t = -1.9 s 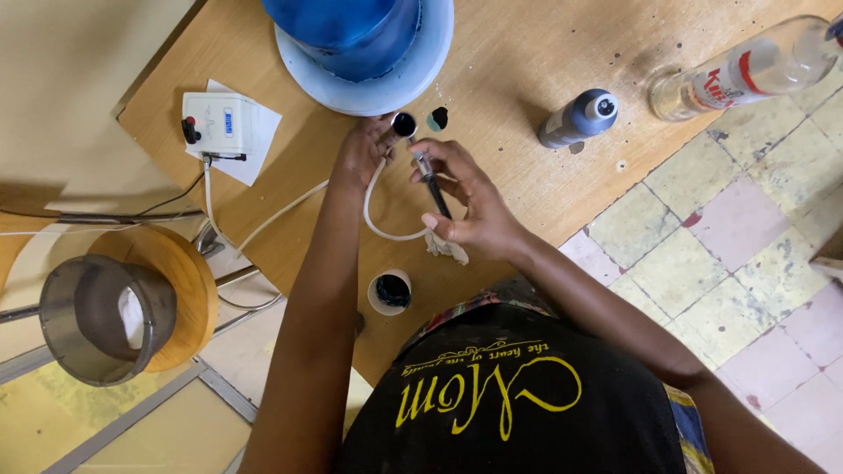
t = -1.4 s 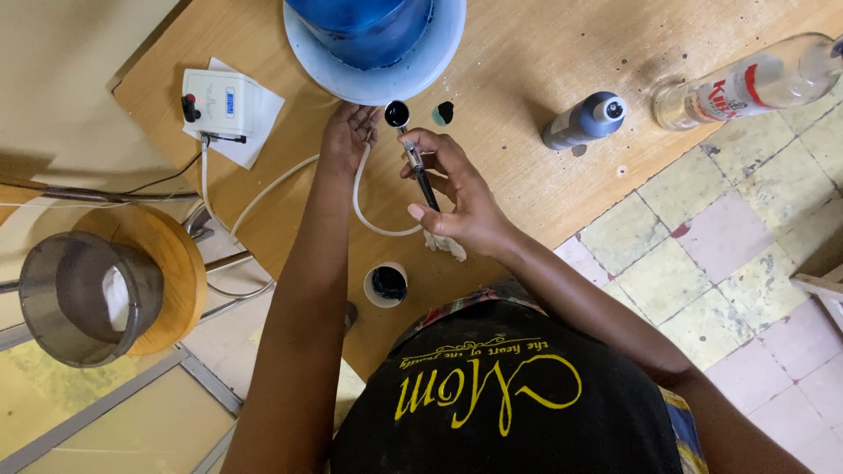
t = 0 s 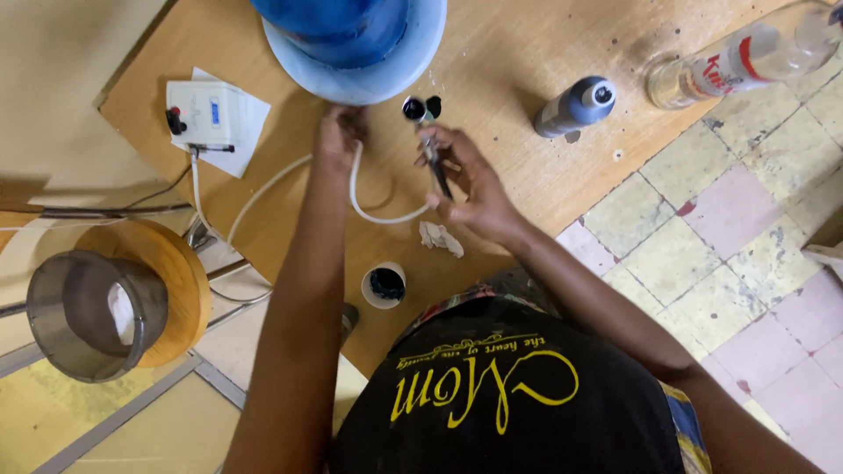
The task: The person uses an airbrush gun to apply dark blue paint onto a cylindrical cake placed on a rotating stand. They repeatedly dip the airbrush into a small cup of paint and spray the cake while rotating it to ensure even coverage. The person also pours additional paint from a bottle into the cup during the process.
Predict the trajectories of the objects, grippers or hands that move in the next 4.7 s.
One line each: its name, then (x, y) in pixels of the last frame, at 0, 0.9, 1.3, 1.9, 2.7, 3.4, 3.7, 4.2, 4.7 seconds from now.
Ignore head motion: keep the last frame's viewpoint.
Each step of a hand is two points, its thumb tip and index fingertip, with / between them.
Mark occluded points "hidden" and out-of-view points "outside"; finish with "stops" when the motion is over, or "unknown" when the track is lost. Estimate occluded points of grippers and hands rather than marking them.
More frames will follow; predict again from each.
metal airbrush gun with hose: (429, 150) (423, 171) (427, 180) (432, 169) (435, 172) (436, 220) (407, 279) (395, 292) (403, 288)
blue cake on turntable: (345, 22) (350, 25) (350, 28) (349, 26) (351, 25) (354, 102) stops
left hand: (355, 102)/(356, 106) (351, 116)/(343, 103) (364, 122)/(355, 99) (342, 119)/(336, 95) (367, 122)/(365, 102) (325, 243)/(319, 215) (280, 391)/(277, 348) (367, 385)/(348, 340) (408, 299)/(378, 264)
right hand: (423, 202)/(420, 133) (418, 218)/(414, 158) (421, 225)/(416, 165) (429, 211)/(425, 152) (428, 216)/(426, 155) (460, 255)/(441, 189) (436, 314)/(411, 251) (432, 324)/(397, 295) (434, 316)/(402, 291)

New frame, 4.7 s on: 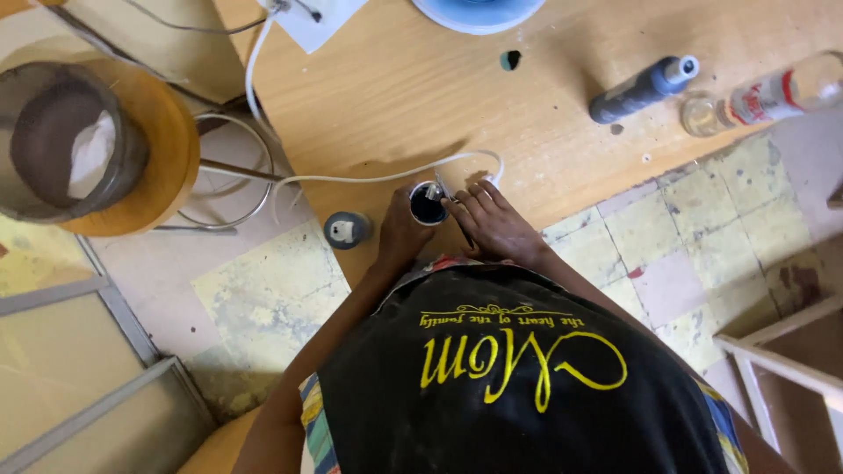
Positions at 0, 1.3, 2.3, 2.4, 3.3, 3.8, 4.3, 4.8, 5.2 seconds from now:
metal airbrush gun with hose: (447, 199) (550, 137) stops
small white paint cup: (428, 203) (447, 159) hidden hidden (461, 143) stops
blue paint bottle with white cap: (641, 90) (641, 90) (539, 206) (545, 207) (555, 102) (552, 92) (557, 94) (554, 135) (530, 131)
left hand: (435, 223)/(418, 181) (459, 185)/(432, 140) (504, 146)/(516, 130) (500, 135)/(509, 135) (445, 137)/(453, 142) (433, 143)/(455, 140) (442, 136)/(456, 136) (462, 131)/(468, 113) (491, 143)/(495, 99)
right hand: (457, 245)/(445, 201) (597, 128)/(651, 118) (524, 195)/(494, 177) (525, 210)/(499, 181) (510, 144)/(507, 107) (509, 140)/(505, 105) (508, 143)/(509, 102) (507, 163)/(510, 112) (500, 168)/(509, 112)

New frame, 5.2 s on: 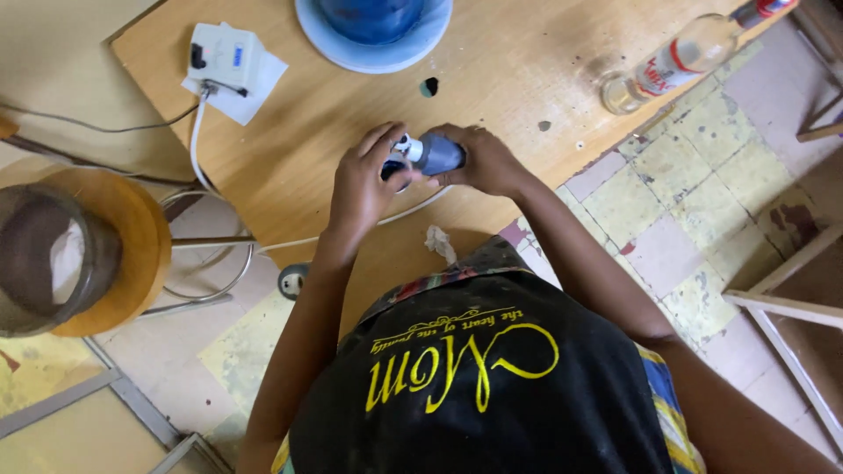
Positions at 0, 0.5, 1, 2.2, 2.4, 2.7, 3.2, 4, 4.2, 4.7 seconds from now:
metal airbrush gun with hose: (482, 147) (482, 147) (482, 147) (491, 159) (506, 158) (531, 142) (554, 117) (520, 142) (512, 144) (522, 141)
small white paint cup: (394, 172) (394, 172) (394, 172) (394, 172) (394, 172) (395, 166) (386, 157) (383, 186) (371, 165) (377, 170)
blue paint bottle with white cap: (437, 154) (499, 172) (580, 108) (570, 97) stops
left hand: (415, 169)/(407, 130) (480, 190)/(473, 144) (451, 199)/(449, 164) (487, 189)/(489, 182) (443, 205)/(428, 204) (426, 186)/(366, 160) (412, 177)/(364, 149) (400, 208)/(366, 175) (398, 189)/(354, 161) (398, 190)/(353, 163)
right hand: (429, 190)/(425, 138) (470, 193)/(483, 148) (533, 117)/(576, 91) (517, 157)/(484, 155) (523, 158)/(506, 150) (553, 148)/(530, 136) (632, 145)/(550, 110) (558, 163)/(520, 132) (547, 166)/(516, 135) (545, 162)/(531, 130)

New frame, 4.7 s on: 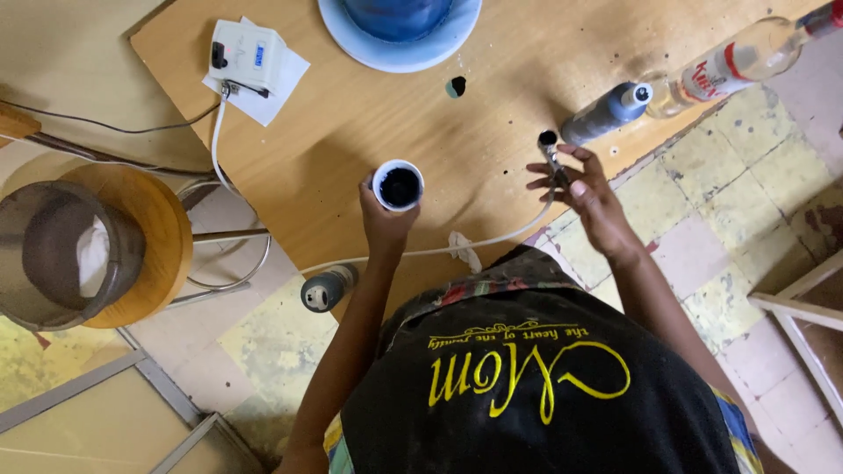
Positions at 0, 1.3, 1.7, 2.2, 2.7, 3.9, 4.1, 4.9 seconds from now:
metal airbrush gun with hose: (553, 163) (540, 162) (530, 165) (532, 163) (523, 168) (465, 189) (464, 188) (483, 149)
small white paint cup: (398, 186) (398, 172) (408, 174) (395, 171) (405, 164) (424, 142) (430, 142) (388, 155)
left hand: (417, 201)/(372, 172) (428, 191)/(374, 161) (432, 190)/(376, 161) (424, 188)/(368, 156) (419, 177)/(386, 138) (422, 153)/(423, 112) (418, 150)/(432, 113) (409, 168)/(364, 140)
right hand: (577, 187)/(560, 146) (562, 185)/(550, 145) (553, 193)/(540, 150) (555, 189)/(540, 147) (546, 199)/(529, 155) (490, 218)/(461, 170) (488, 216)/(458, 168) (512, 190)/(482, 134)

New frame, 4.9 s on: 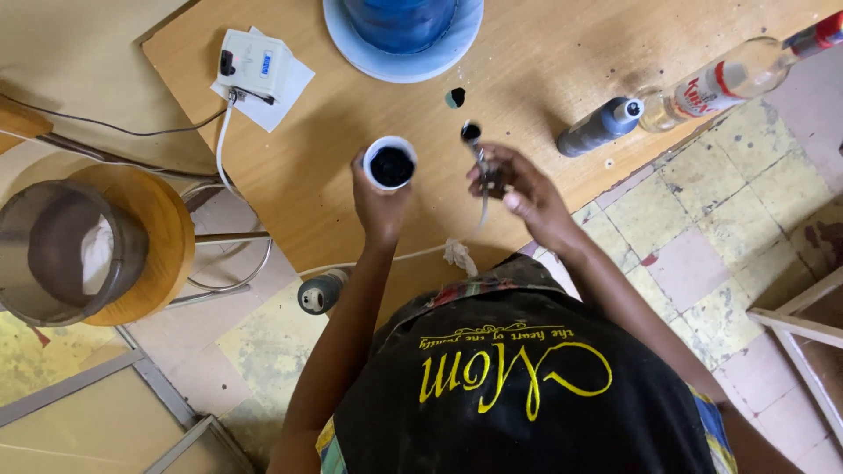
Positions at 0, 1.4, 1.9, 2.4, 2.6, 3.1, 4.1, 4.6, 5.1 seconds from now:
metal airbrush gun with hose: (481, 161) (456, 65) (472, 17) (566, 38) (549, 90) (494, 107) (436, 120) (432, 125) (447, 128)
blue cake on turntable: (402, 21) (402, 21) (402, 21) (402, 21) (402, 21) (402, 21) (404, 4) (402, 4) (397, 5)
small white paint cup: (390, 163) (401, 263) (407, 258) (308, 164) (305, 161) (311, 165) stops
left hand: (411, 176)/(367, 148) (411, 275)/(389, 245) (431, 280)/(389, 243) (334, 186)/(287, 149) (325, 177)/(287, 148) (402, 119)/(407, 102) (342, 69)/(365, 80) (372, 78)/(383, 91) (380, 81)/(382, 90)
right hand: (507, 201)/(481, 146) (487, 80)/(459, 48) (513, 24)/(476, 3) (623, 68)/(567, 36) (599, 136)/(551, 78) (524, 161)/(492, 85) (434, 171)/(431, 111) (427, 175)/(424, 115) (443, 171)/(439, 114)

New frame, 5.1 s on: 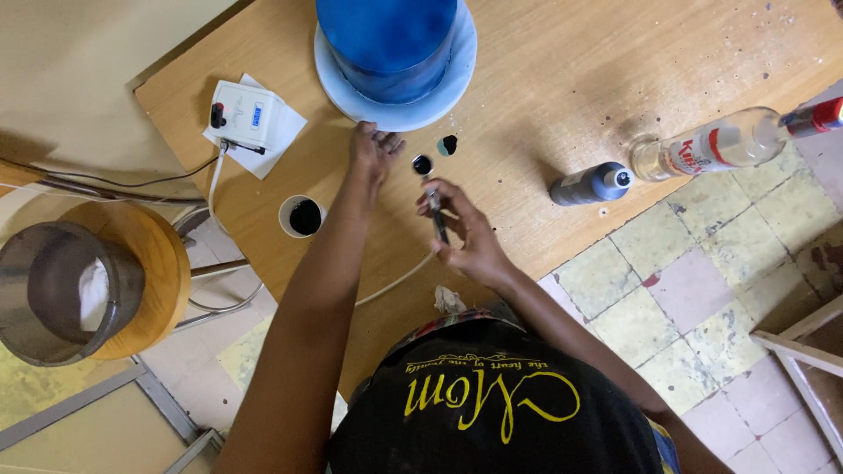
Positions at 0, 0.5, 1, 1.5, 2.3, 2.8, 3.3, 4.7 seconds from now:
metal airbrush gun with hose: (433, 201) (466, 174) (442, 173) (440, 177) (477, 172) (491, 163) (490, 169) (491, 159)
left hand: (375, 121)/(378, 129) (410, 124)/(450, 142) (450, 170)/(448, 179) (444, 170)/(443, 176) (407, 149)/(415, 149) (366, 119)/(374, 124) (392, 140)/(398, 137) (422, 209)/(415, 199)
right hand: (429, 246)/(426, 186) (464, 214)/(469, 157) (467, 198)/(469, 230) (471, 212)/(478, 223) (467, 219)/(471, 159) (480, 207)/(487, 149) (479, 217)/(484, 156) (477, 209)/(487, 143)

